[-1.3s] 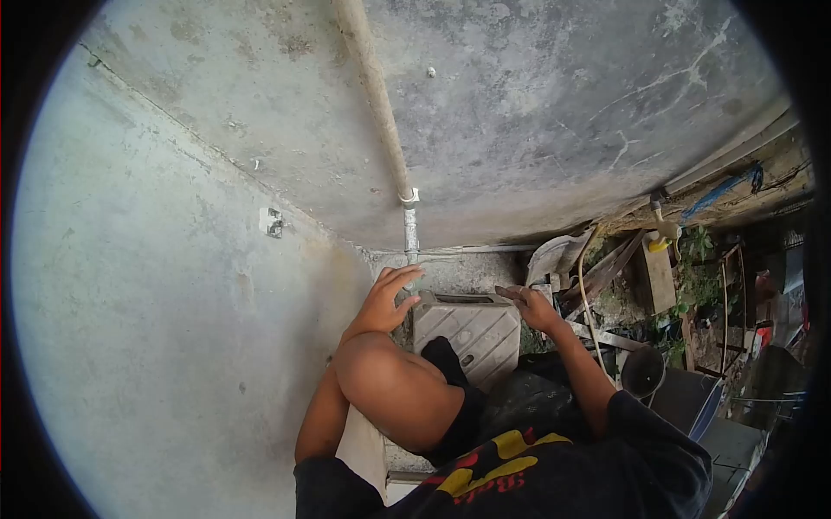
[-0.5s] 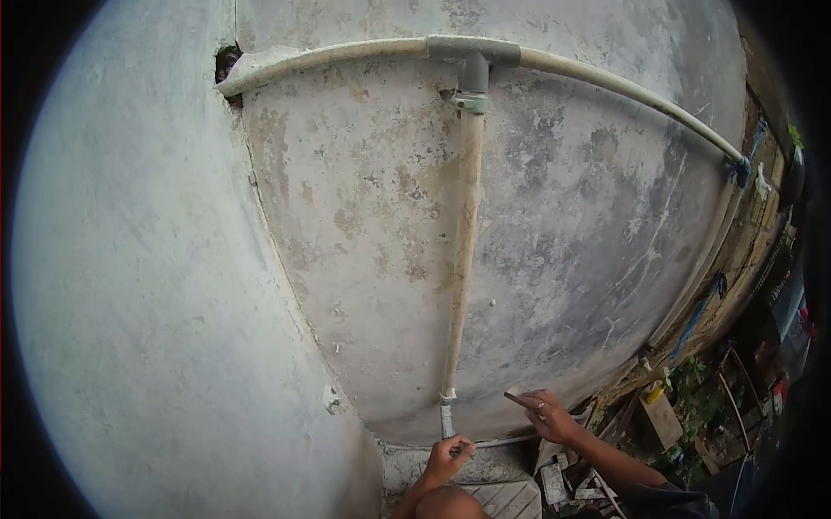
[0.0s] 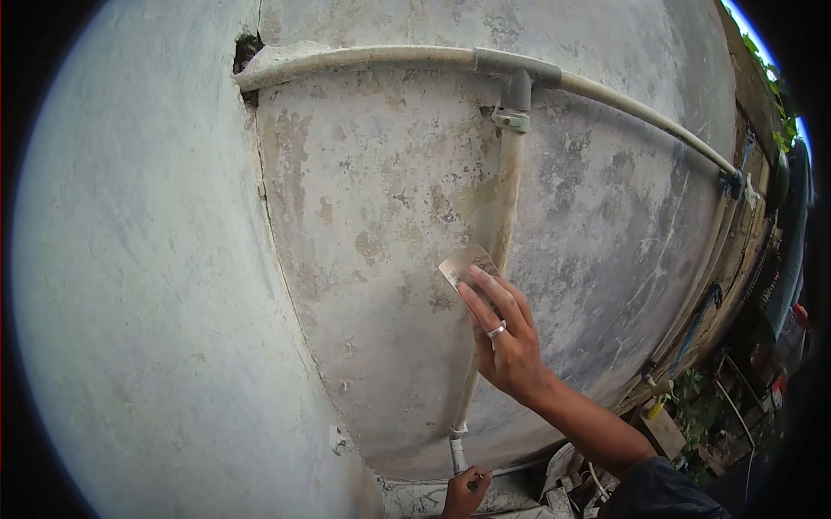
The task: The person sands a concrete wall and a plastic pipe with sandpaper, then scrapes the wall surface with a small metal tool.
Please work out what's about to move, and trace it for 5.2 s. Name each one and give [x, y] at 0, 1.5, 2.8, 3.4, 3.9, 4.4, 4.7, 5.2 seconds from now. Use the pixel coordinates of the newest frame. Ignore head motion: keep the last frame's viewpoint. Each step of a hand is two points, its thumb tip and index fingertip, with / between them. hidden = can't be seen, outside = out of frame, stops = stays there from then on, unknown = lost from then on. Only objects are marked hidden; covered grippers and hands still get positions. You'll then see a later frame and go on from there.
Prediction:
folded sheet of sandpaper: [471, 276] [444, 254] [458, 194] [425, 325] [456, 383] [458, 370] [456, 371] [357, 259]
left hand: [485, 474]/[483, 475] [464, 466]/[461, 461] [323, 319]/[328, 328] [385, 325]/[375, 315] [471, 406]/[458, 371] [427, 345]/[446, 355] [455, 366]/[457, 365] [371, 281]/[350, 240]
right hand: [480, 320]/[464, 283] [437, 292]/[438, 238] [444, 245]/[449, 178] [438, 365]/[413, 323] [471, 380]/[459, 375] [474, 358]/[464, 355] [471, 360]/[462, 356] [472, 400]/[464, 404]

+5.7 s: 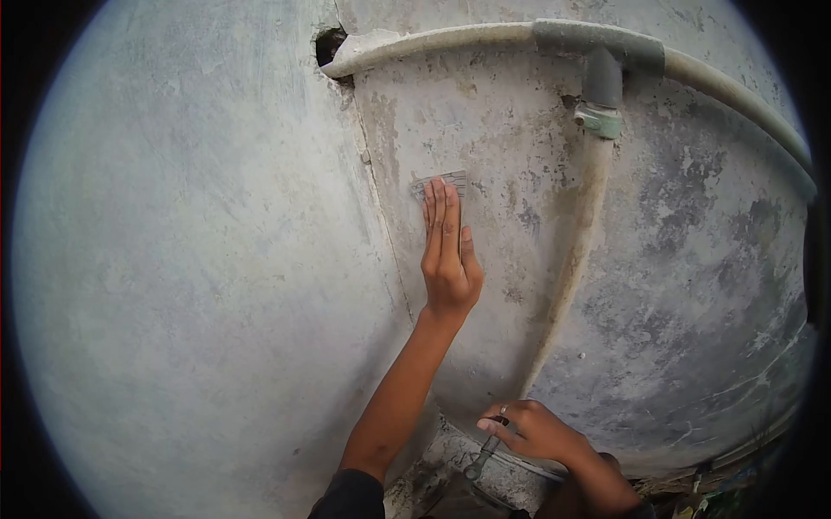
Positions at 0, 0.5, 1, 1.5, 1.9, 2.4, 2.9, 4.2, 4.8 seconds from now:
folded sheet of sandpaper: [440, 197] [450, 215] [444, 211] [445, 216] [446, 210] [442, 209] [441, 228] [453, 226] [447, 241]
left hand: [462, 226]/[449, 187] [462, 240]/[459, 205] [460, 241]/[454, 206] [457, 241]/[454, 205] [449, 233]/[449, 199] [442, 237]/[447, 198] [447, 251]/[448, 217] [460, 254]/[458, 219] [454, 261]/[450, 228]
right hand: [482, 427]/[485, 421] [469, 444]/[473, 436] [459, 458]/[465, 451] [450, 466]/[454, 458] [445, 468]/[449, 460] [433, 475]/[440, 467] [433, 479]/[439, 470] [438, 478]/[444, 470] [444, 478]/[452, 468]

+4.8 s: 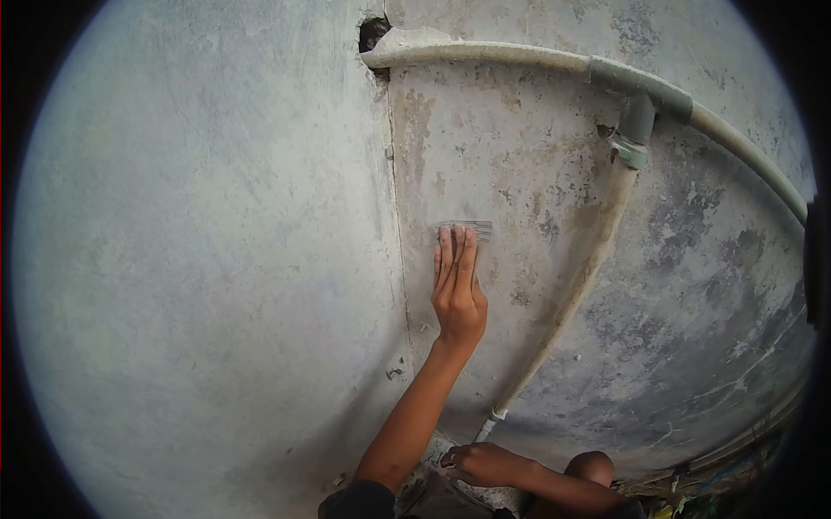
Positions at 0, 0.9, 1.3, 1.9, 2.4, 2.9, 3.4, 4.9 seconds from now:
folded sheet of sandpaper: [464, 243] [458, 210] [438, 169] [443, 208] [446, 215] [435, 174] [464, 168] [507, 240]
left hand: [468, 263]/[468, 231] [467, 235]/[467, 202] [452, 199]/[446, 163] [453, 232]/[450, 200] [455, 233]/[454, 199] [448, 196]/[443, 163] [480, 201]/[482, 163] [502, 264]/[512, 227]
right hand: [443, 475]/[447, 466] [442, 485]/[447, 473] [447, 493]/[450, 483] [459, 488]/[455, 479] [450, 488]/[445, 479] [451, 491]/[442, 481] [448, 486]/[446, 478] [450, 479]/[433, 462]

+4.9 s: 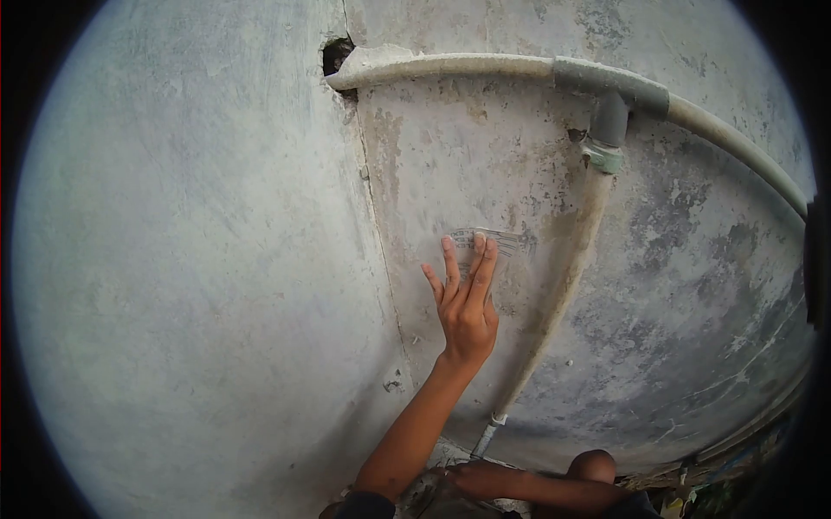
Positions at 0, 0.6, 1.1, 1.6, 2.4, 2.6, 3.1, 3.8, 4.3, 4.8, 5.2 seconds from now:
folded sheet of sandpaper: [487, 252] [488, 244] [485, 275] [485, 276] [491, 254] [506, 191] [451, 309] [416, 303] [404, 307] [398, 308] [394, 306]
left hand: [484, 276]/[490, 240] [483, 272]/[491, 232] [489, 302]/[498, 265] [494, 297]/[498, 262] [485, 279]/[501, 242] [503, 227]/[520, 183] [448, 331]/[466, 305] [428, 322]/[426, 289] [419, 323]/[387, 286] [414, 321]/[398, 287] [410, 320]/[391, 285]
right hand: [451, 487]/[433, 470] [451, 490]/[438, 476] [449, 490]/[441, 477] [447, 493]/[440, 476] [462, 485]/[452, 478] [458, 482]/[442, 472] outside outside outside outside outside

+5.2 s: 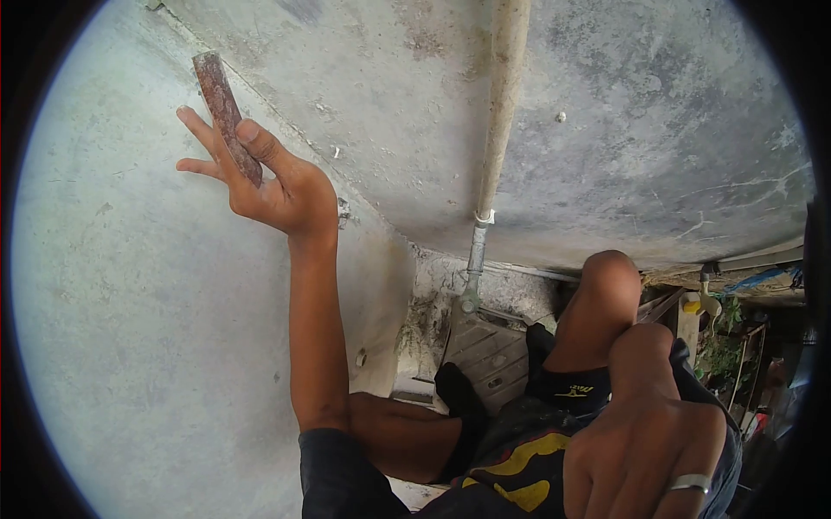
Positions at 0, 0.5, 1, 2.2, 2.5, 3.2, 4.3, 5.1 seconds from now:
folded sheet of sandpaper: [226, 117] [229, 114] [231, 111] [282, 87] [361, 57] [435, 84] [390, 67] [379, 62]
left hand: [251, 122]/[216, 94] [258, 117]/[217, 93] [259, 116]/[218, 90] [309, 99]/[269, 64] [396, 85]/[383, 38] [419, 116]/[435, 66] [375, 104]/[395, 52] [364, 94]/[370, 43]
right hand: outside outside outside [676, 518]/[646, 515] outside/[640, 516] [523, 361]/[488, 344] [497, 366]/[479, 347] [467, 362]/[459, 342]

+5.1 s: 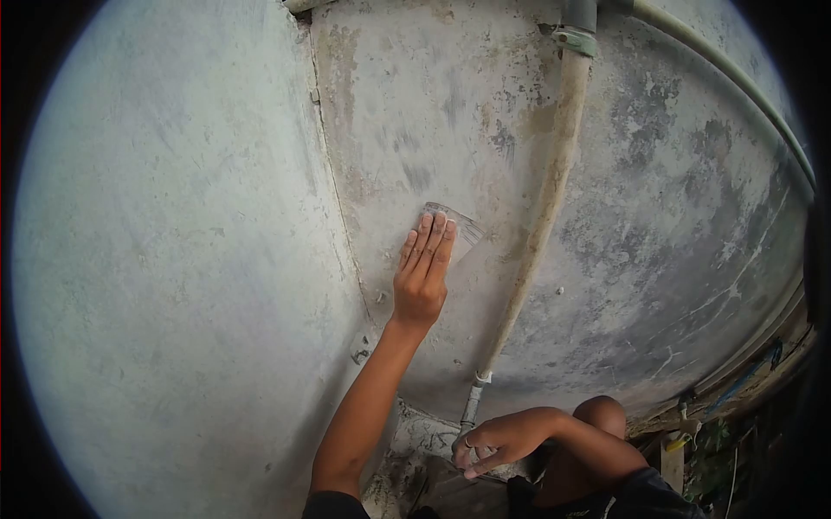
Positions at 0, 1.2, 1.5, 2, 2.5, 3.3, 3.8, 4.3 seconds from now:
folded sheet of sandpaper: [448, 235] [423, 204] [441, 290] [444, 296] [434, 358] [425, 369] [431, 375] [452, 366]
left hand: [430, 256]/[448, 220] [407, 237]/[430, 201] [434, 304]/[439, 295] [443, 287]/[447, 289] [438, 350]/[420, 361] [424, 364]/[418, 370] [429, 362]/[425, 373] [442, 364]/[442, 364]
right hand: [470, 478]/[460, 466] [471, 467]/[456, 459] [519, 334]/[507, 337] [494, 347]/[497, 344] [449, 392]/[456, 352] [439, 407]/[445, 350] [448, 407]/[456, 345] [453, 390]/[461, 353]

